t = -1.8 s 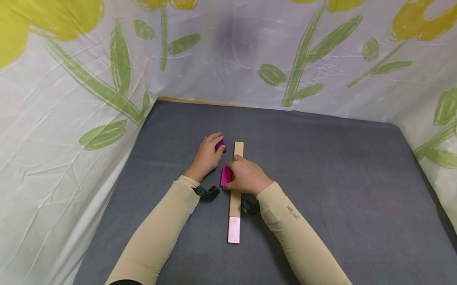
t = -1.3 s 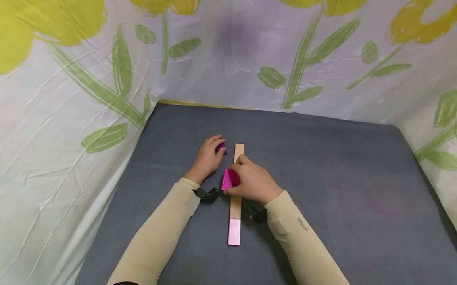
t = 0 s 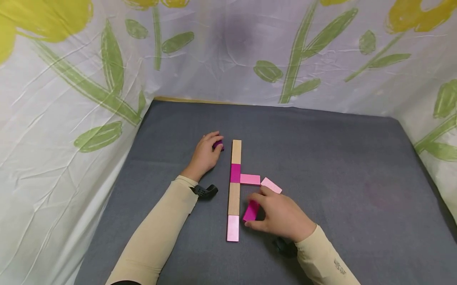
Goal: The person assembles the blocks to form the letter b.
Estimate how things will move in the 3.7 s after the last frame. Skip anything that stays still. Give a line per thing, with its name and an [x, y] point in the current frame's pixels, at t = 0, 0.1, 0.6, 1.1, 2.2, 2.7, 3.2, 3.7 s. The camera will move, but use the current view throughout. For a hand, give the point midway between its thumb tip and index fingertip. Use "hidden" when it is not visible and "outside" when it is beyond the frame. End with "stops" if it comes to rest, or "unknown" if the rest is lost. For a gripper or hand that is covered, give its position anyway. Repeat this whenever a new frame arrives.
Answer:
magenta rectangular block: [251, 211] [252, 214] [253, 219] [254, 222] [251, 233] stops
right hand: [242, 214] [242, 216] [245, 223] [249, 222] [245, 237] [242, 236] [240, 212] [234, 173]

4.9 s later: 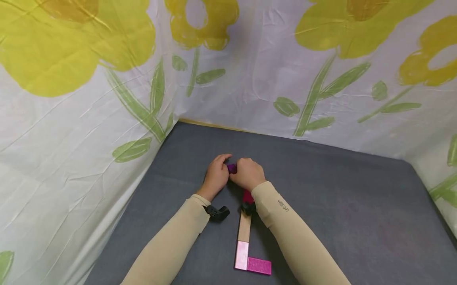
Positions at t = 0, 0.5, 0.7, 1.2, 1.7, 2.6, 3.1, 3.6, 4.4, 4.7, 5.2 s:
purple rectangular block: [232, 169] [245, 173] [251, 180] [263, 197] [269, 216] [288, 246] [292, 261] [287, 260] stops
left hand: [224, 159] [227, 156] [235, 160] [246, 173] [247, 178] [247, 178] unknown
right hand: [230, 175] [241, 179] [247, 184] [258, 199] [263, 217] [284, 246] [289, 260] [284, 257] [287, 243] [294, 231] [291, 233]

